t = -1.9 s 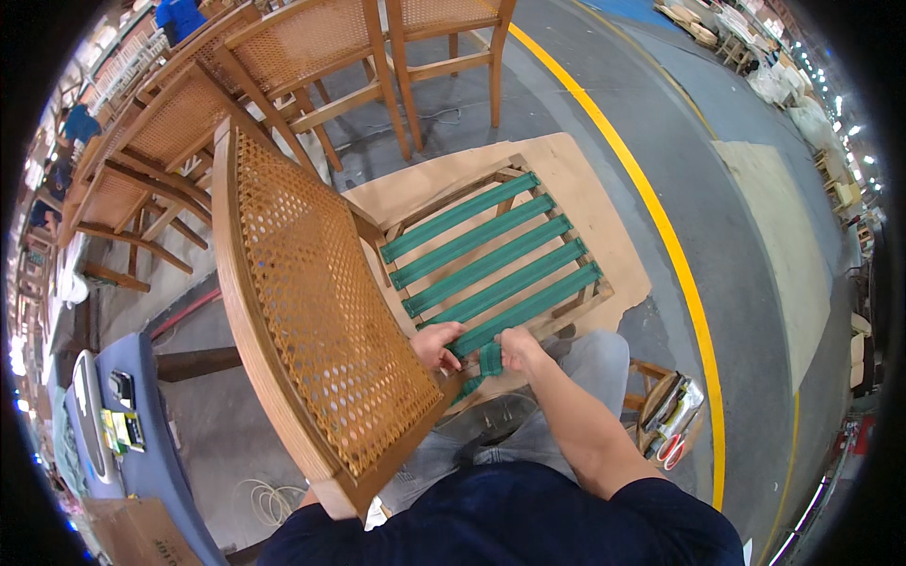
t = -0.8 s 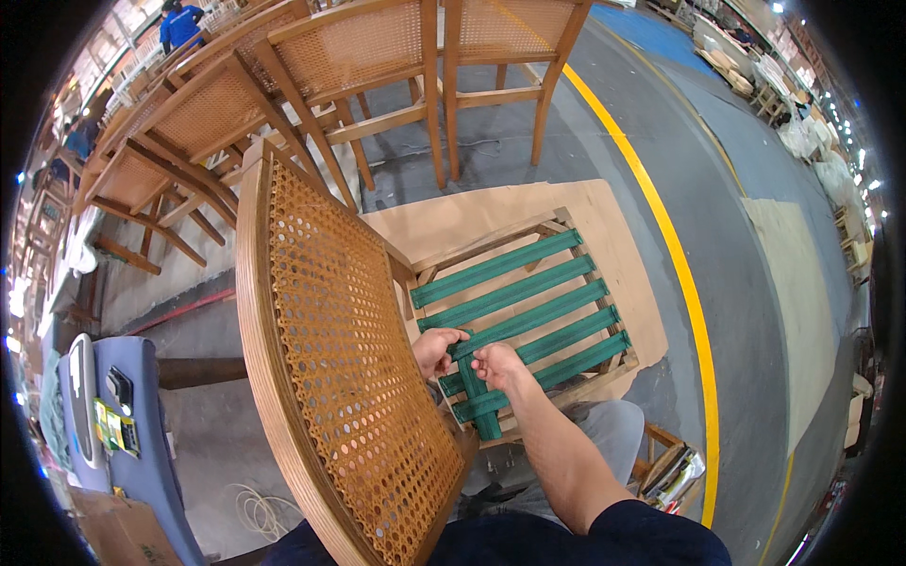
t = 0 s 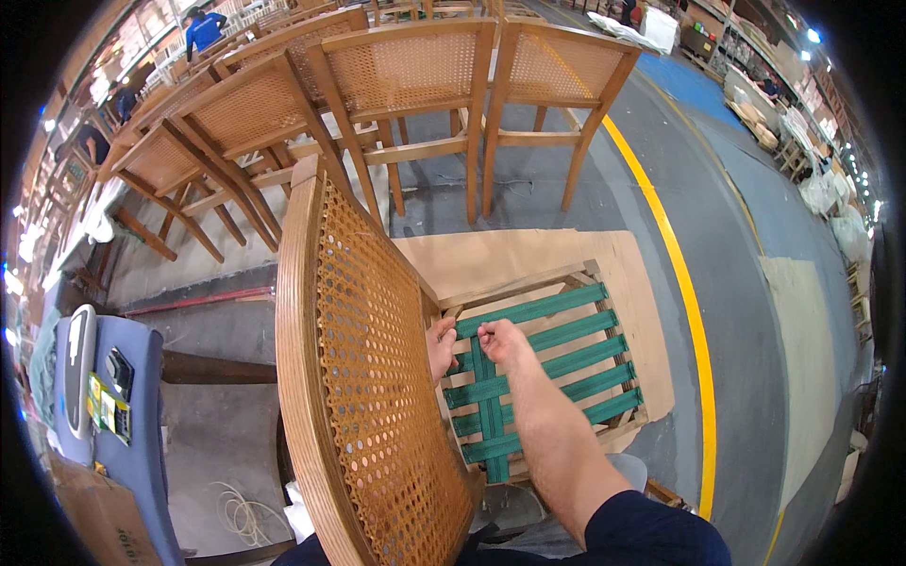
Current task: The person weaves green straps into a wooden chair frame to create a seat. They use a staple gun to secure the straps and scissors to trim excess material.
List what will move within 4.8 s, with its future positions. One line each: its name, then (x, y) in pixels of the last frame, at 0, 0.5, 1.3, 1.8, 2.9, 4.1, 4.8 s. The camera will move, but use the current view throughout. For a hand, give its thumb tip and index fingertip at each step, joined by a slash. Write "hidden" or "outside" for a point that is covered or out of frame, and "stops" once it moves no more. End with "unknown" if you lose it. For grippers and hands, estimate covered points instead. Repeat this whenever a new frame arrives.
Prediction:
pneumatic staple gun: hidden hidden hidden hidden (665, 541) (480, 316) (476, 317)
left hand: (453, 325)/(454, 316) (471, 302)/(479, 311) (451, 315)/(448, 313) (463, 323)/(452, 301) (462, 330)/(448, 307) (466, 323)/(452, 303) (451, 323)/(449, 308)
right hand: (481, 325)/(479, 326) (488, 299)/(475, 314) (464, 316)/(462, 312) (468, 297)/(469, 297) (658, 535)/(665, 540) (460, 291)/(468, 301) (450, 299)/(457, 308)

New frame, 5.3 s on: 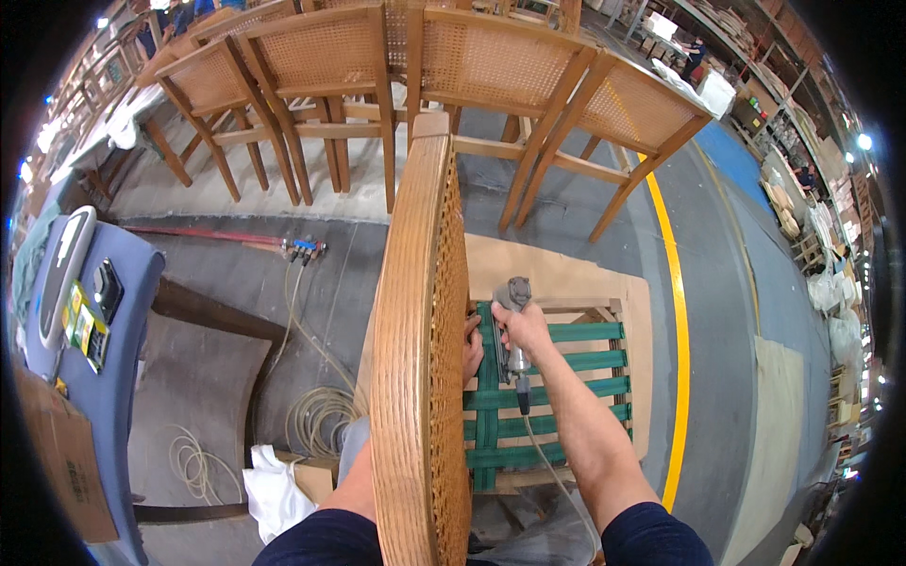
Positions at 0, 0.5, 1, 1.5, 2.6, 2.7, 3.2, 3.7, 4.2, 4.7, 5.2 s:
green webbing strap: (487, 396) (486, 395) (486, 395) (495, 391) (467, 360) (469, 367) (460, 365) (476, 361) (478, 370) (484, 366) (501, 367)
pneumatic staple gun: (514, 328) (631, 422) outside outside outside outside outside outside outside (650, 562) (533, 485)
left hand: (476, 328)/(474, 313) (458, 348)/(449, 332) (458, 365)/(466, 371) (497, 451)/(488, 445) (439, 410)/(440, 409) (441, 399)/(446, 401) (445, 408)/(449, 410) (443, 407)/(444, 407) (468, 402)/(467, 401) (455, 409)/(452, 405) (460, 413)/(456, 408)
right hand: (493, 305)/(498, 314) (627, 395)/(624, 393) (645, 561)/(632, 561) outside (467, 431)/(479, 426) (463, 420)/(474, 417) (476, 385)/(485, 383) (487, 431)/(492, 424) outside (649, 555)/(657, 551) (519, 464)/(521, 469)

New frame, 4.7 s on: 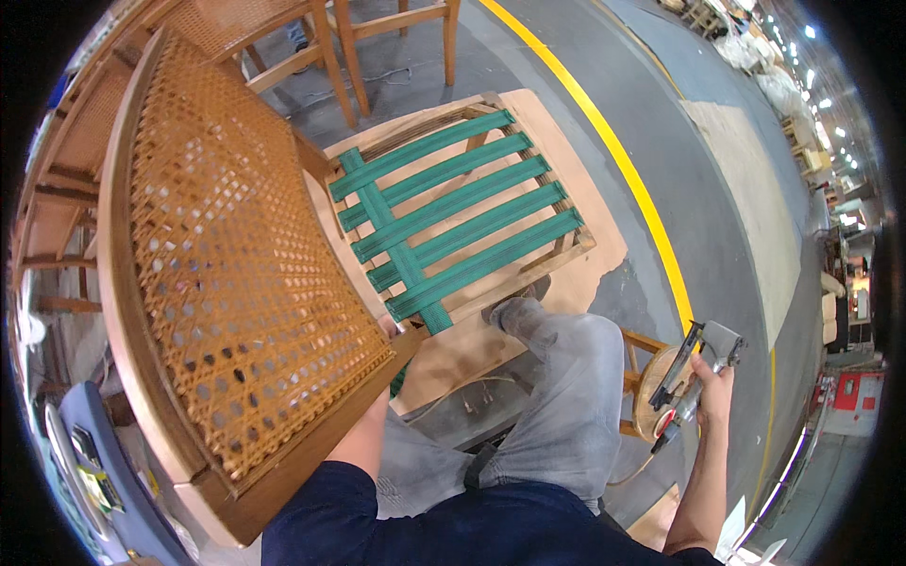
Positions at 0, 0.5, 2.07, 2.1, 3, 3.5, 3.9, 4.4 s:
green webbing strap: (399, 252) (418, 242) (403, 267) (410, 267) (439, 271) (446, 254) (449, 267) (444, 266)
pneumatic staple gun: (698, 371) (501, 344) (515, 213) (525, 214) (539, 208) (539, 208) (531, 205) (586, 306)
left hand: (397, 310)/(399, 308) (405, 310)/(405, 308) (467, 349)/(457, 337) (472, 355)/(464, 347) (392, 306)/(392, 272) (440, 280)/(425, 278) stops
right hand: (693, 363)/(699, 353) (474, 329)/(484, 332) (489, 190)/(495, 198) (496, 192)/(504, 198) (468, 292)/(445, 277) (479, 242)/(475, 228) (537, 219)/(547, 197) (560, 287)/(566, 277)

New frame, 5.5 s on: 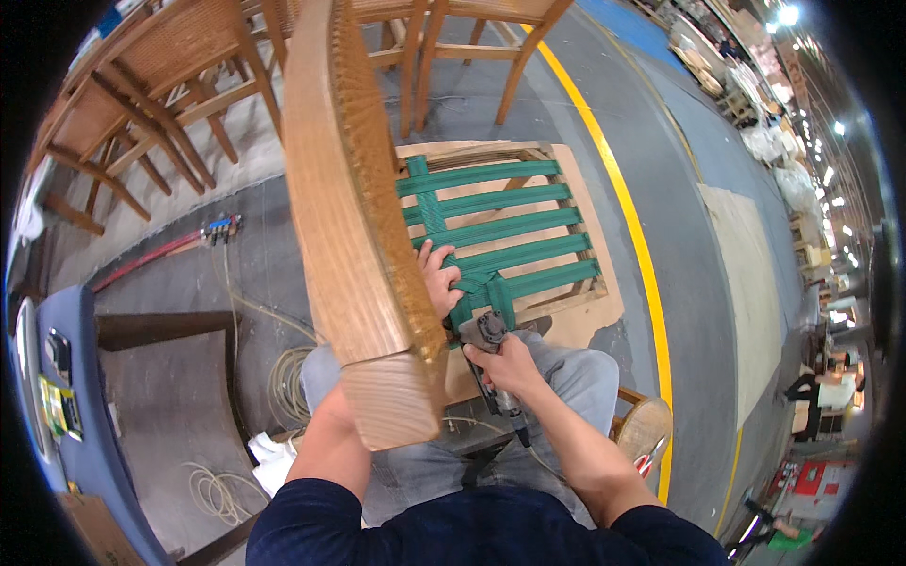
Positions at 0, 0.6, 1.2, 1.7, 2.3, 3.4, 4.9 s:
wooden chair with cane back: (403, 248) (403, 248) (403, 248) (403, 248) (403, 248) (403, 248) (377, 237)
green webbing strap: (467, 280) (453, 276) (467, 292) (440, 298) (461, 296) (482, 303) (446, 274)
pneumatic staple gun: (490, 361) (543, 234) (552, 241) stops
red-handled scissors: (648, 457) (648, 457) (648, 457) (624, 456) (661, 416) (508, 338) (651, 461)
left hand: (458, 293)/(452, 284) (445, 297)/(439, 289) (443, 296)/(432, 284) (445, 298)/(448, 296) (466, 278)/(474, 283) (454, 330)/(468, 336) (416, 326)/(433, 326)
right hand: (467, 349)/(476, 354) (531, 210)/(528, 219) (643, 420)/(650, 417) (615, 456)/(628, 457) (642, 431)/(664, 408) (513, 343)/(513, 327) (571, 243)/(586, 230)

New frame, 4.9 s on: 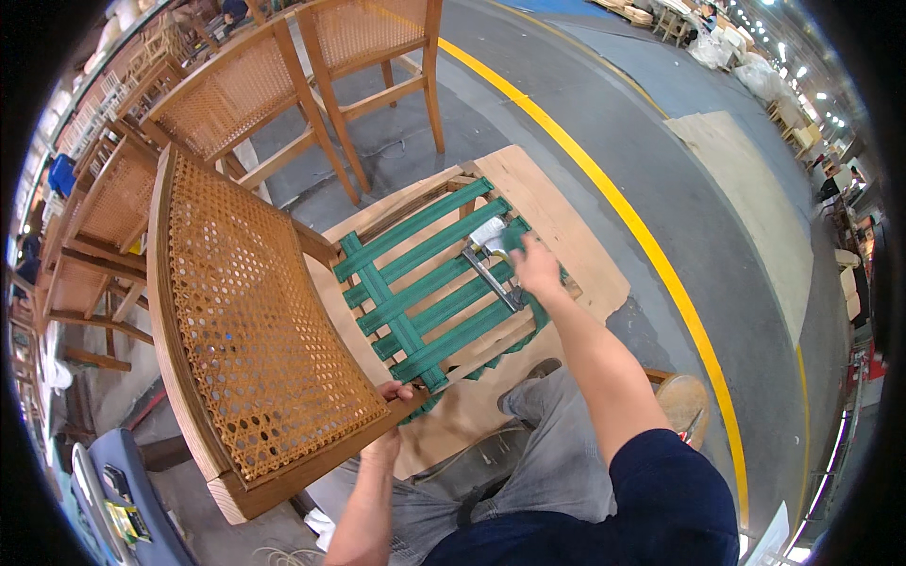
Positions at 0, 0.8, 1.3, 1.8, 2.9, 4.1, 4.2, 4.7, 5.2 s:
green webbing strap: (527, 333) (608, 372) (598, 366) (625, 344) (576, 357) (508, 361) (511, 354) (489, 400) (475, 403)
pneumatic staple gun: (498, 258) (671, 383) (660, 391) (666, 391) (666, 391) (619, 334) (646, 344) (682, 403) (674, 397)
left hand: (377, 391)/(396, 384) (306, 407)/(321, 405) (307, 427)/(320, 413) (482, 405)/(481, 403) (561, 375)/(557, 348) (503, 370)/(510, 373) (503, 358)/(514, 367) (488, 404)/(476, 400) (474, 418)/(464, 410)
right hand: (514, 253)/(526, 233) (672, 386)/(679, 389) (659, 388)/(668, 400) (711, 281)/(702, 271) (624, 356)/(628, 357) (617, 343)/(629, 338) (644, 352)/(649, 346) (682, 404)/(684, 404) (677, 400)/(690, 394)

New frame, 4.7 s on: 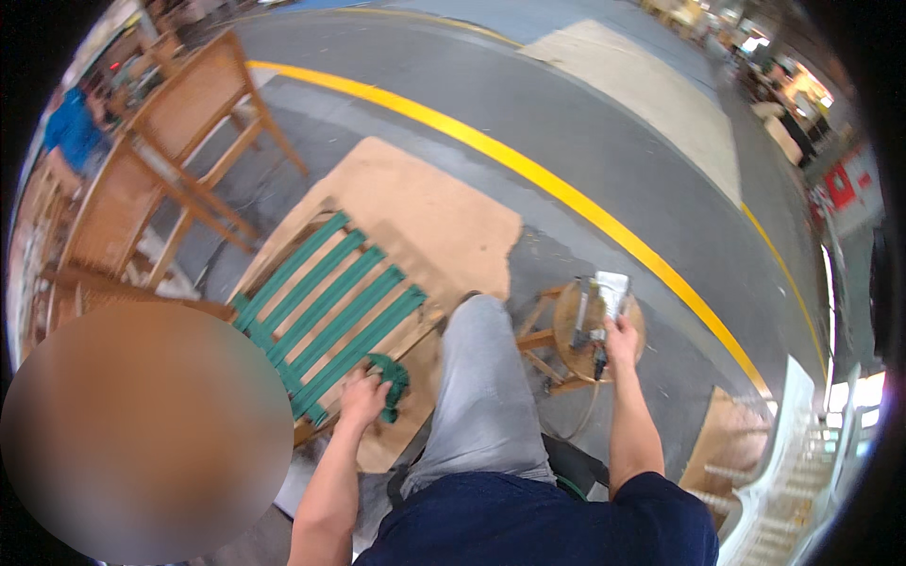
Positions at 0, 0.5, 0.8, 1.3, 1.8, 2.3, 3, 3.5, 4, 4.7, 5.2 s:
wooden chair with cane back: (262, 354) (217, 380) (213, 391) (222, 384) stops
green webbing strap: (389, 379) (378, 387) (375, 396) (399, 373) (416, 380) (408, 358) (404, 340) (396, 322) (386, 319) (375, 314) (370, 306)
left hand: (388, 383)/(379, 383) (381, 401)/(373, 397) (378, 399)/(383, 398) (380, 352)/(388, 362) (407, 369)/(411, 365) (401, 356)/(399, 346) (376, 321)/(384, 313) (365, 315)/(367, 310) (344, 268)/(349, 264) (327, 270)/(327, 268) (318, 249)/(320, 251)
right hand: (604, 312)/(610, 310) (591, 311)/(607, 299) (481, 312)/(482, 308) (398, 388)/(393, 371) (409, 339)/(408, 321) (398, 339)/(402, 337) (390, 294)/(394, 296) (366, 282)/(368, 281) (355, 232)/(353, 228) (328, 246)/(332, 238) (334, 244)/(330, 240)

